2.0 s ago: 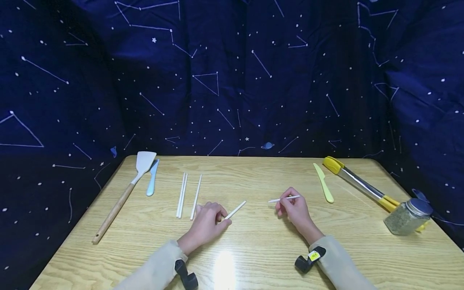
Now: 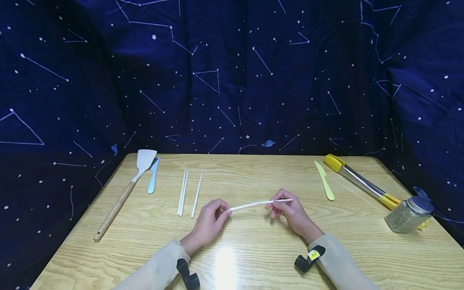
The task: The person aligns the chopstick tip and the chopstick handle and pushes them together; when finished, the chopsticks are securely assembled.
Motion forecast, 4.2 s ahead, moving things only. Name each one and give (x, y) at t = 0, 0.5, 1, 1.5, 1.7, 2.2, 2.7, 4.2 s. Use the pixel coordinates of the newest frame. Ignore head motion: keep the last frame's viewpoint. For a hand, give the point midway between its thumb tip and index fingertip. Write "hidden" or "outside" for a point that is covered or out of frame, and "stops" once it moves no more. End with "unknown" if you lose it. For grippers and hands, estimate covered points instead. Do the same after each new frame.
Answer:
white chopstick handle: (243, 206) (243, 208) (244, 209) (246, 211) (247, 211) (251, 221) (245, 247) (225, 216)
white chopstick tip: (276, 201) (276, 202) (276, 203) (277, 202) (278, 200) (270, 198) (256, 210) (225, 186)
left hand: (236, 211) (236, 211) (237, 213) (240, 217) (240, 218) (250, 223) (255, 230) (232, 209)
right hand: (279, 203) (279, 203) (278, 205) (278, 205) (277, 202) (272, 198) (258, 211) (299, 180)

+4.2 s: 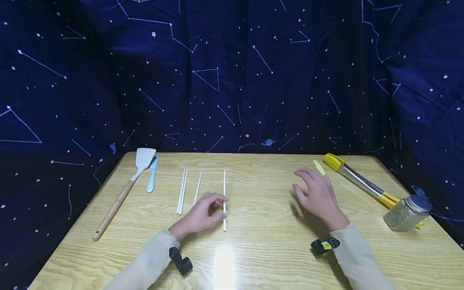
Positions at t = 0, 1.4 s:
white chopstick handle: (225, 215) (206, 206)
white chopstick tip: (225, 184) (208, 183)
left hand: (232, 208) (214, 205)
right hand: (298, 179) (309, 181)

